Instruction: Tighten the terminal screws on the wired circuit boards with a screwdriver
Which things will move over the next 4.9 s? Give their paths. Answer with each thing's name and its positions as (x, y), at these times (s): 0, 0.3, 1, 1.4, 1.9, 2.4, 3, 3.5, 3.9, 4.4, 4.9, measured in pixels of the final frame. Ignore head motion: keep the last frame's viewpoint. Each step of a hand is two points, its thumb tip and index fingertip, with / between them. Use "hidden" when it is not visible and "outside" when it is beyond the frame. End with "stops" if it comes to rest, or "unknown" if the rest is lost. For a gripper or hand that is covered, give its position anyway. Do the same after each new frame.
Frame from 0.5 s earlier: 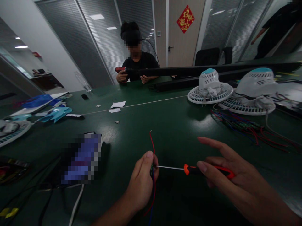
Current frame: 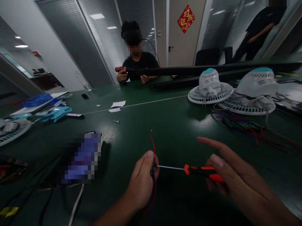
right hand: (207, 154)/(196, 140) (201, 154)/(194, 141) (200, 157)/(194, 142) (208, 155)/(198, 142) (201, 156)/(196, 142) (201, 158)/(196, 142) (200, 154)/(195, 139) (199, 158)/(195, 139) (201, 156)/(192, 142) (199, 157)/(193, 141) (199, 158)/(192, 143)

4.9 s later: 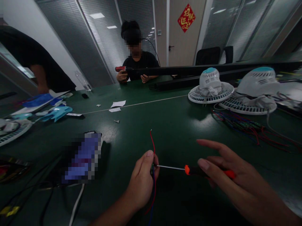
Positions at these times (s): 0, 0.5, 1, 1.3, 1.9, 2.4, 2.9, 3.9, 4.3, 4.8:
right hand: (199, 159)/(193, 143) (200, 158)/(193, 143) (200, 160)/(195, 142) (206, 155)/(195, 144) (200, 158)/(195, 141) (206, 153)/(195, 141) (200, 159)/(194, 140) (200, 156)/(195, 140) stops

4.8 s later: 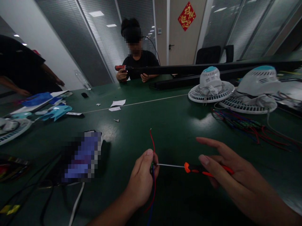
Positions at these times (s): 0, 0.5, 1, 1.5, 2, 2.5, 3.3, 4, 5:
right hand: (200, 154)/(194, 140) (201, 158)/(196, 141) (207, 150)/(195, 141) (201, 156)/(195, 141) (200, 159)/(194, 141) (201, 154)/(192, 143) (204, 153)/(194, 141) (200, 159)/(196, 142) (200, 156)/(196, 140)

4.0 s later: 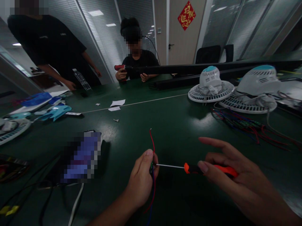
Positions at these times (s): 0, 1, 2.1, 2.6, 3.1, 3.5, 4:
right hand: (200, 159)/(196, 142) (200, 156)/(196, 140) (201, 156)/(197, 141) (207, 150)/(194, 143) (202, 157)/(197, 142) (205, 155)/(197, 141) (201, 153)/(195, 142)

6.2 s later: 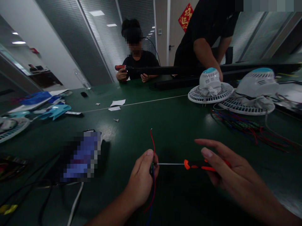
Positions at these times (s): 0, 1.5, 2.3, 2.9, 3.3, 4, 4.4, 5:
orange and black screwdriver: (194, 164) (192, 165) (189, 161) (185, 158) (185, 158) (181, 141) (200, 130) (199, 131)
small circuit board with red and blue wires: (153, 168) (153, 168) (153, 168) (151, 160) (151, 153) (148, 123) (152, 121) (150, 123)
left hand: (152, 148)/(159, 164) (152, 148)/(160, 164) (151, 150)/(158, 164) (153, 152)/(155, 160) (157, 154)/(157, 155) (150, 127)/(150, 124) (154, 124)/(154, 122) (149, 128)/(148, 120)
right hand: (202, 147)/(194, 143) (198, 149)/(192, 143) (196, 148)/(191, 143) (190, 153)/(188, 145) (190, 155)/(187, 149) (186, 139)/(183, 136) (203, 129)/(200, 128) (204, 131)/(200, 129)

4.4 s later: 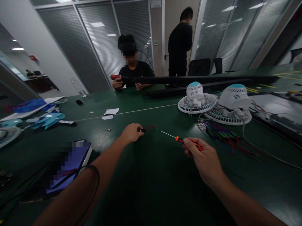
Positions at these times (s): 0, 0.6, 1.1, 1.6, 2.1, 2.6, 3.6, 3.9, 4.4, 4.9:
orange and black screwdriver: (181, 141) (180, 142) (187, 137) (231, 126) (210, 129) (199, 132) (165, 179) (163, 181) (164, 180) (165, 178)
small circuit board with red and blue wires: hidden hidden hidden hidden (206, 131) (189, 135) (132, 163) (134, 164) (135, 165) (137, 165)
left hand: (143, 133)/(143, 131) (137, 138)/(137, 130) (165, 181)/(155, 193) (161, 182)/(156, 196) (160, 184)/(155, 196) (148, 167)/(151, 180) (129, 150)/(136, 165) (133, 150)/(139, 164) (135, 151)/(140, 163) (138, 151)/(143, 164)
right hand: (184, 140)/(182, 139) (183, 142)/(181, 139) (187, 141)/(183, 137) (222, 131)/(221, 126) (210, 135)/(211, 129) (186, 141)/(187, 136) (168, 187)/(158, 173) (166, 187)/(153, 177) (166, 187)/(156, 176) (165, 179)/(163, 182)

